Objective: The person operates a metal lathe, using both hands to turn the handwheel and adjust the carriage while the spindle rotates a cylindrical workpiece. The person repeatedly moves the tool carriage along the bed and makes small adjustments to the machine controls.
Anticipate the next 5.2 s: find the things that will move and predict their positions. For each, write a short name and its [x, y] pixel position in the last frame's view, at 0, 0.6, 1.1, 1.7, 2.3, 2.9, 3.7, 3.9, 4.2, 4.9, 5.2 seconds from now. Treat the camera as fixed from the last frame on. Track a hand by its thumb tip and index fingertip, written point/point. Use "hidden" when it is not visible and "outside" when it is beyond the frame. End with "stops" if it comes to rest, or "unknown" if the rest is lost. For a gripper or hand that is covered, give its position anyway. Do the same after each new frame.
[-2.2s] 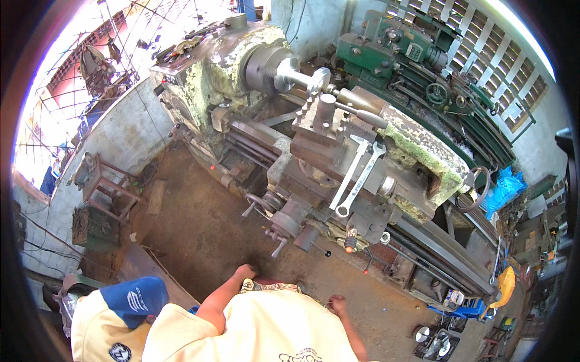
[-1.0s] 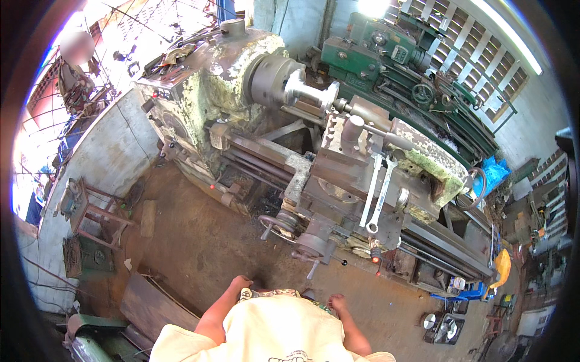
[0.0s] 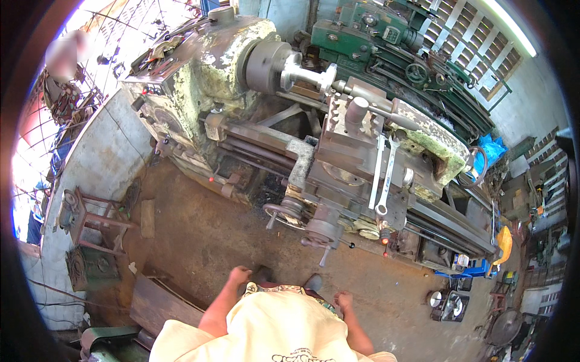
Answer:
left hand: [251, 272]/[250, 272] [251, 281]/[248, 283] [246, 287]/[243, 290] [254, 288]/[249, 287] [255, 287]/[250, 285] [255, 289]/[251, 287] [254, 287]/[249, 285] [254, 286]/[249, 284] [251, 283]/[247, 281] [235, 250]/[234, 253] [251, 247]/[252, 248]
right hand: [337, 295]/[335, 293] [391, 228]/[392, 226] [385, 217]/[385, 215] [386, 217]/[386, 215] [385, 218]/[385, 216] [384, 218]/[385, 216] [385, 218]/[386, 216] [387, 218]/[387, 216] [382, 278]/[382, 276] [332, 313]/[333, 311] [344, 279]/[343, 278]

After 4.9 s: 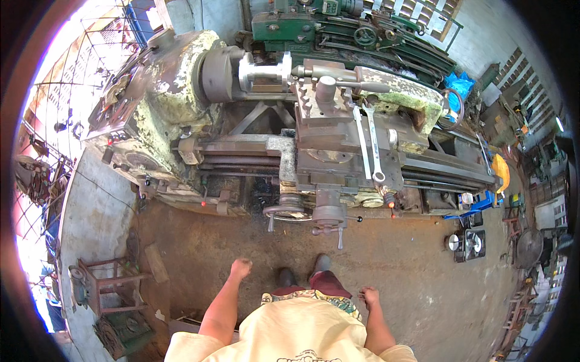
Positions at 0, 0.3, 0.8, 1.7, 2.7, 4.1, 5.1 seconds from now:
left hand: [250, 263]/[250, 266] [265, 254]/[266, 255] [278, 214]/[262, 212] [278, 207]/[264, 215] [278, 209]/[257, 218] [277, 208]/[267, 214] [278, 207]/[259, 217]
right hand: [363, 289]/[363, 286] [363, 254]/[362, 253] [358, 217]/[356, 219] [365, 219]/[356, 222] [399, 186]/[398, 189] [393, 186]/[392, 187] [391, 185]/[392, 185]

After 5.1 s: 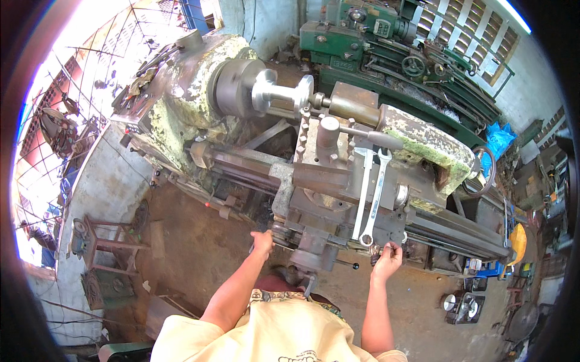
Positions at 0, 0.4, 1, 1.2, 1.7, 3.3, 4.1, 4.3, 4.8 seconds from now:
spoked carriage handwheel: [275, 242] [274, 240] [276, 241] [275, 241] [273, 240] [280, 242] [290, 243] [285, 242] [284, 241]
lathe tool carriage: [336, 204] [336, 204] [336, 203] [335, 203] [336, 204] [331, 199] [324, 200] stops
left hand: [271, 231]/[253, 233] [271, 231]/[259, 232] [272, 230]/[253, 232] [271, 230]/[253, 232] [263, 230]/[254, 235] [272, 232]/[273, 236] [284, 231]/[257, 236] [279, 229]/[258, 236] [278, 227]/[258, 233]
right hand: [388, 244]/[389, 243] [389, 243]/[389, 243] [389, 243]/[390, 242] [389, 242]/[389, 242] [378, 258]/[380, 257] [309, 263]/[326, 251] [362, 261]/[358, 261] [355, 252]/[368, 250] [348, 242]/[363, 238]

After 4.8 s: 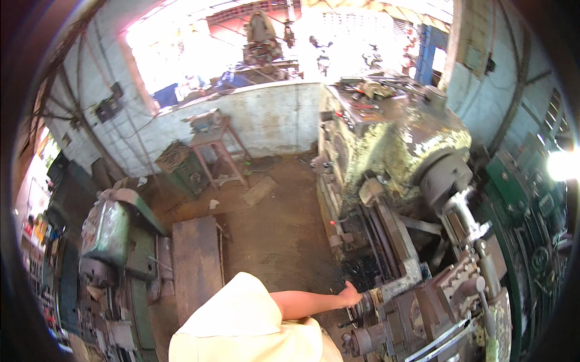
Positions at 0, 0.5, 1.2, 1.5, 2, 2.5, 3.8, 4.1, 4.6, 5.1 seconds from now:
left hand: [362, 294]/[344, 281] [362, 293]/[345, 279] [362, 303]/[353, 282] [356, 306]/[369, 287] [352, 312]/[364, 292] [347, 310]/[354, 290] [257, 299]/[255, 299] [252, 310]/[249, 309] [278, 318]/[277, 312] [233, 314]/[230, 311]
right hand: [384, 351]/[393, 358] [393, 353]/[401, 359] outside [411, 361]/outside outside outside outside outside stops

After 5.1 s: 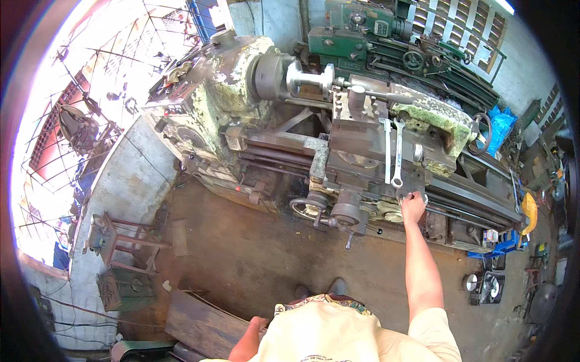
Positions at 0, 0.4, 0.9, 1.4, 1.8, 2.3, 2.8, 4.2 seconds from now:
left hand: [270, 323]/[266, 325] [277, 297]/[274, 295] [289, 298]/[285, 295] [285, 305]/[278, 304] [288, 298]/[283, 296] [297, 274]/[292, 270] [314, 224]/[299, 208] [315, 221]/[296, 198]

